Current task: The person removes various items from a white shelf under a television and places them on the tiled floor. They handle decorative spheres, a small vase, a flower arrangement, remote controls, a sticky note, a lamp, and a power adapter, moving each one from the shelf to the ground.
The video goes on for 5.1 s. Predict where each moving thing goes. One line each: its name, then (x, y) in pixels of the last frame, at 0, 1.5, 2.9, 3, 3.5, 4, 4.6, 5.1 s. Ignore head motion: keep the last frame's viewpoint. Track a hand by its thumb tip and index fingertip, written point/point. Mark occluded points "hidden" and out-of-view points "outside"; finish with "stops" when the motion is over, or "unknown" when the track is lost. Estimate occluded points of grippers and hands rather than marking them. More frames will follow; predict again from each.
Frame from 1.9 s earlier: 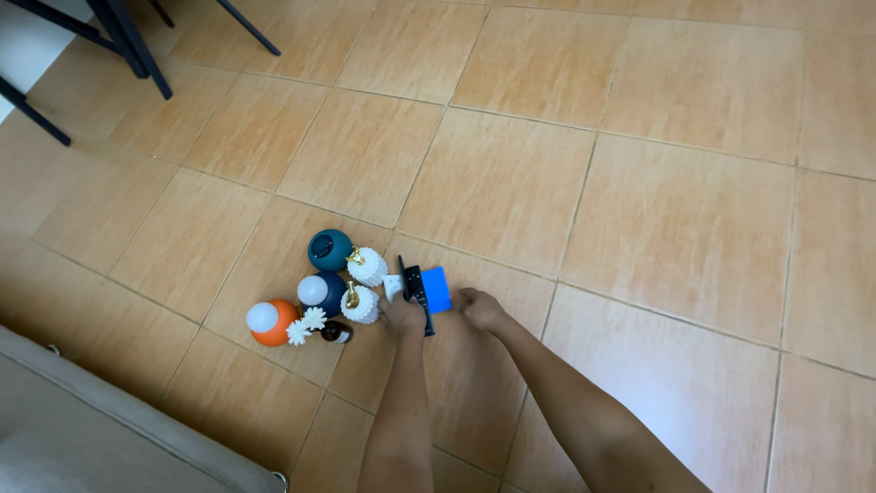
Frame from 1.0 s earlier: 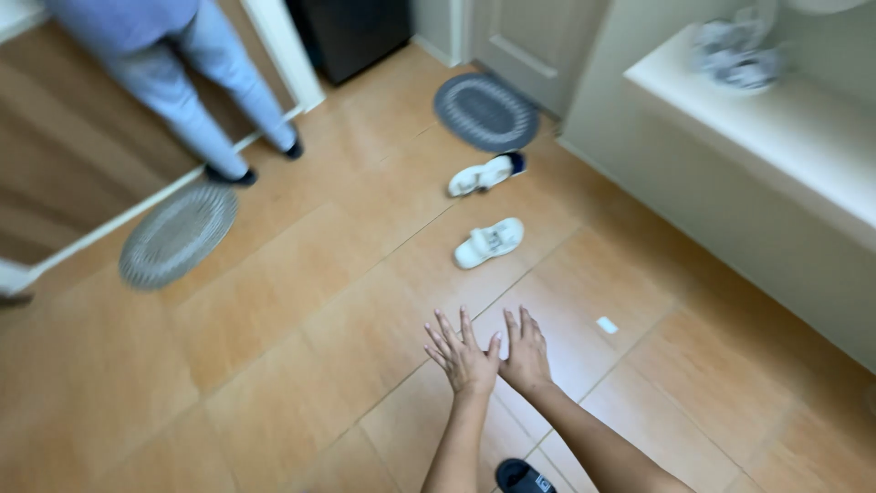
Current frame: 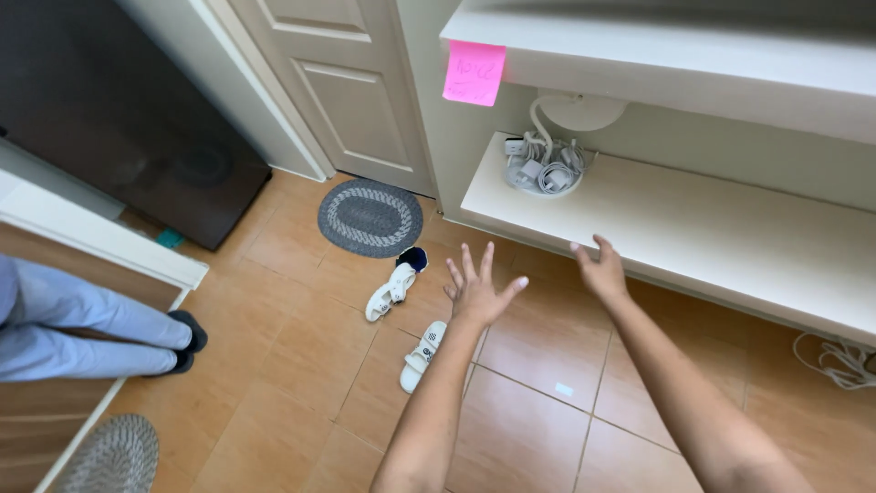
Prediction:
white cat-ear stand mirror with tray of cables: (556, 142) (547, 186) (527, 201) (531, 203) (546, 210) (540, 213) (522, 215) (483, 252)
left hand: (527, 285)/(488, 244) (530, 174)/(525, 188) (527, 203)/(512, 169) (531, 204)/(525, 185) (540, 217)/(532, 204) (531, 220)/(524, 208) (511, 227)/(507, 221) (477, 267)/(471, 263)
right hand: (573, 244)/(598, 234) (554, 213)/(568, 196) (517, 258)/(510, 260) (517, 260)/(512, 261) (531, 276)/(525, 270) (529, 280)/(522, 274) (517, 280)/(507, 274) (494, 310)/(484, 309)

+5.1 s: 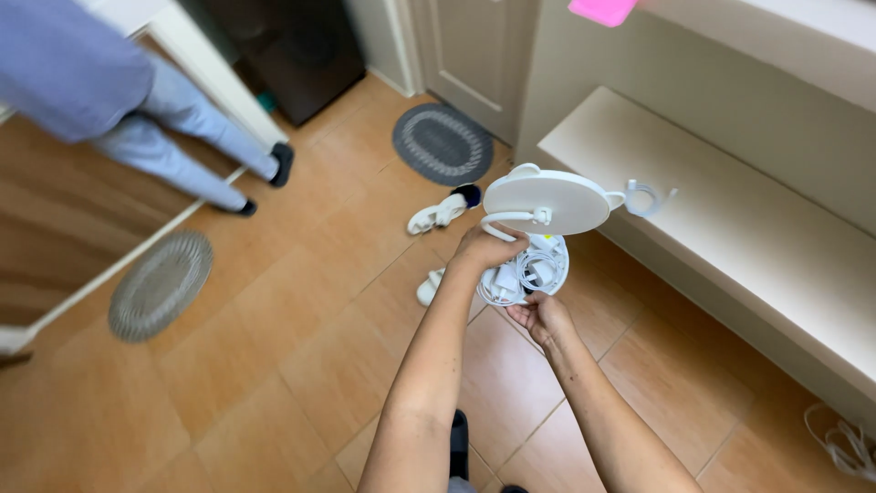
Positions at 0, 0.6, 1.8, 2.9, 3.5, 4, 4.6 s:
white cat-ear stand mirror with tray of cables: (537, 233) (366, 337) (217, 490) outside outside stops
left hand: (525, 244)/(520, 239) (332, 364)/(330, 360) outside outside outside (328, 379)/(294, 374) (524, 312)/(522, 271)
right hand: (528, 297)/(519, 292) (381, 395)/(372, 392) outside outside outside (345, 403)/(333, 375) (554, 242)/(567, 207)

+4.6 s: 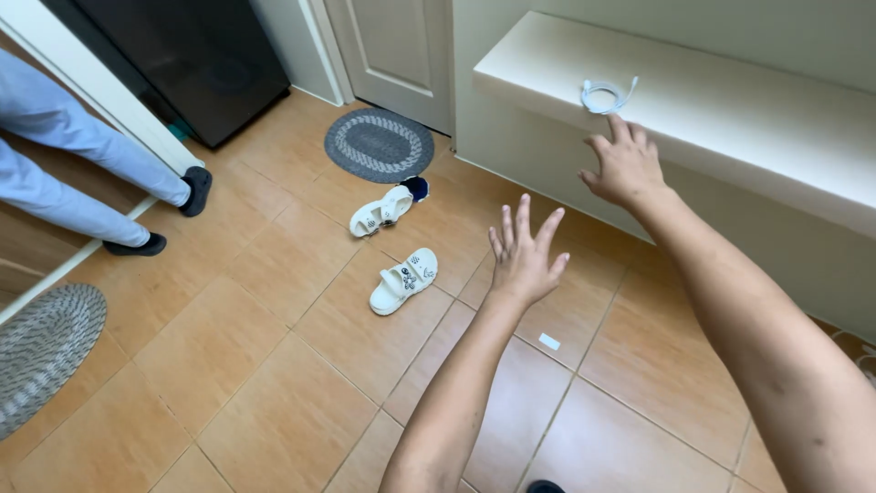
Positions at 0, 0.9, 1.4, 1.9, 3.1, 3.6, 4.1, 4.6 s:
small coiled white cable: (602, 97) (478, 274) (285, 471) outside hidden hidden hidden hidden
left hand: (564, 256)/(557, 207) (473, 314)/(457, 273) outside/(296, 477) outside outside/(257, 483) outside/(661, 454) outside outside
right hand: (581, 177)/(590, 136) (490, 311)/(477, 286) (327, 492)/(301, 478) outside outside outside/(750, 458) outside outside

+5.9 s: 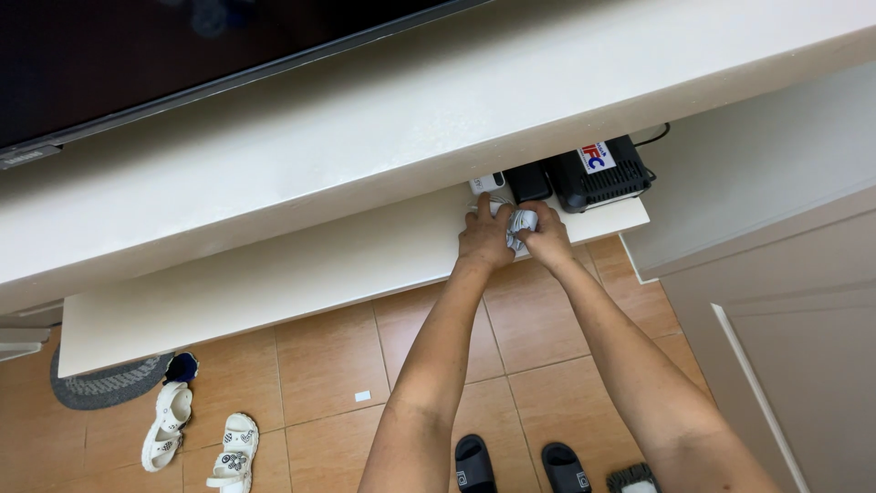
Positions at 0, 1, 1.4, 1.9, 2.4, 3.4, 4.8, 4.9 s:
bundle of white chargers and cords: (516, 223) (506, 226) (504, 238) (450, 297) (175, 475) outside outside outside
left hand: (507, 252)/(511, 205) (516, 252)/(514, 204) (513, 267)/(517, 217) (471, 325)/(459, 272) (217, 481)/(166, 447) outside outside outside
right hand: (520, 232)/(525, 204) (512, 216)/(514, 202) (510, 232)/(516, 214) (460, 283)/(464, 260) (215, 430)/(214, 401) outside outside outside

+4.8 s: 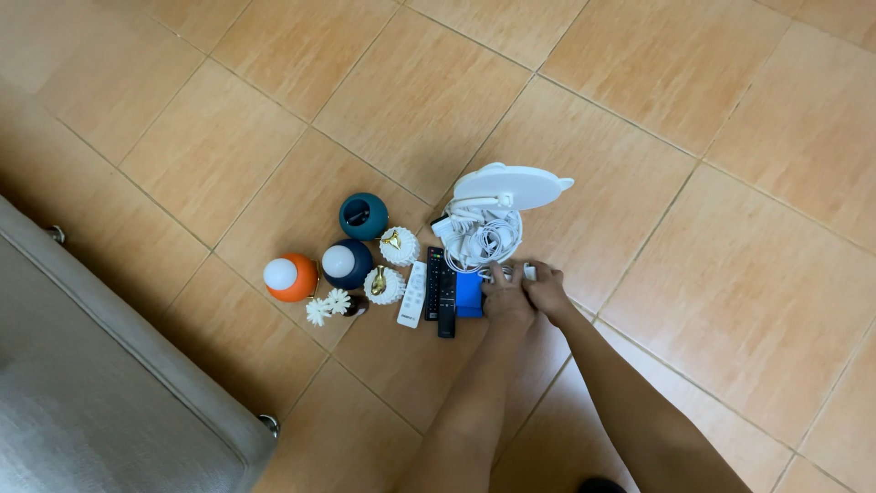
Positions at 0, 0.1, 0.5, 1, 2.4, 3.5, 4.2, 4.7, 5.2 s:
bundle of white chargers and cords: (512, 274) (514, 276) (543, 274) stops
left hand: (532, 300)/(522, 263) (533, 307)/(521, 262) (550, 300)/(533, 255) (704, 474)/(692, 366) unknown
right hand: (527, 280)/(533, 260) (526, 283)/(532, 259) (553, 289)/(573, 264) (704, 471)/(811, 385) unknown

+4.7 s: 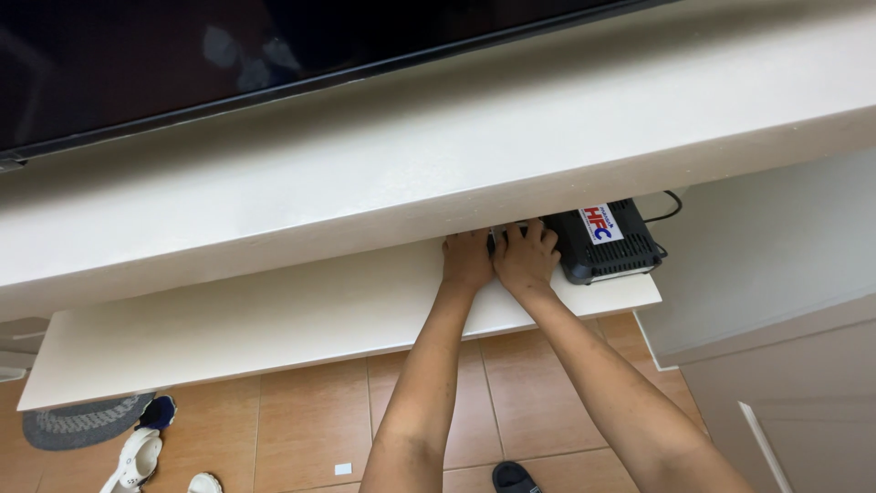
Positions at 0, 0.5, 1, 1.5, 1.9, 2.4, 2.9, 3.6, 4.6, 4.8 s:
white power bank with cable: (486, 238) (463, 255) (471, 292) (493, 337) (376, 382) outside outside hidden outside outside
black power bank wrapped in white cable: (515, 229) (507, 245) (522, 282) (571, 325) (453, 344) outside outside outside outside outside
left hand: (499, 247)/(489, 217) (480, 274)/(476, 255) (497, 319)/(500, 303) (526, 370)/(529, 351) (431, 398)/(425, 381) outside outside outside outside outside
right hand: (498, 243)/(507, 222) (489, 264)/(499, 238) (497, 306)/(529, 277) (525, 342)/(578, 316) (426, 368)/(475, 325) outside/(192, 433) outside outside outside outside

